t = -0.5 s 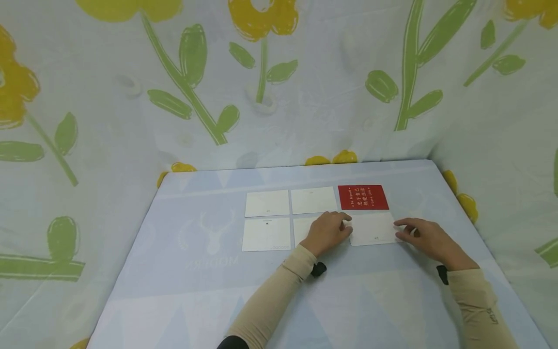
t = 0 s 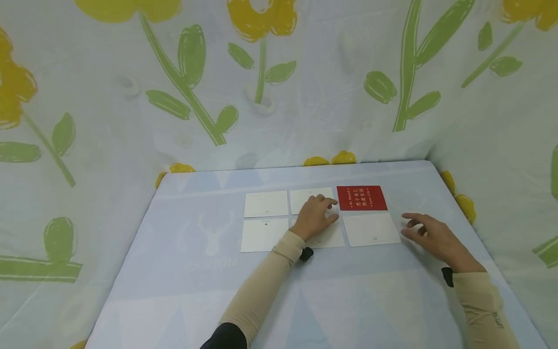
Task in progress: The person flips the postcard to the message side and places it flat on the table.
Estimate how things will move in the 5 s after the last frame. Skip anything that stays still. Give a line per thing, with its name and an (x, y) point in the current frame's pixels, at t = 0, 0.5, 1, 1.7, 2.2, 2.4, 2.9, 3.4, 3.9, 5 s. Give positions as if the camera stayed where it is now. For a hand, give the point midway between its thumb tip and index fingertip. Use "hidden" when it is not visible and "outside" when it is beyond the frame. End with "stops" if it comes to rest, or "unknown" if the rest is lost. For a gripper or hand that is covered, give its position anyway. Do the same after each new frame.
left hand: (336, 210) (337, 197) (345, 193) (346, 193) (347, 194) (347, 194) (348, 194) (344, 187) (347, 192) (352, 203)
right hand: (402, 227) (398, 220) (391, 212) (378, 193) (373, 196) (373, 197) (375, 195) (377, 191) (386, 192) (389, 200)

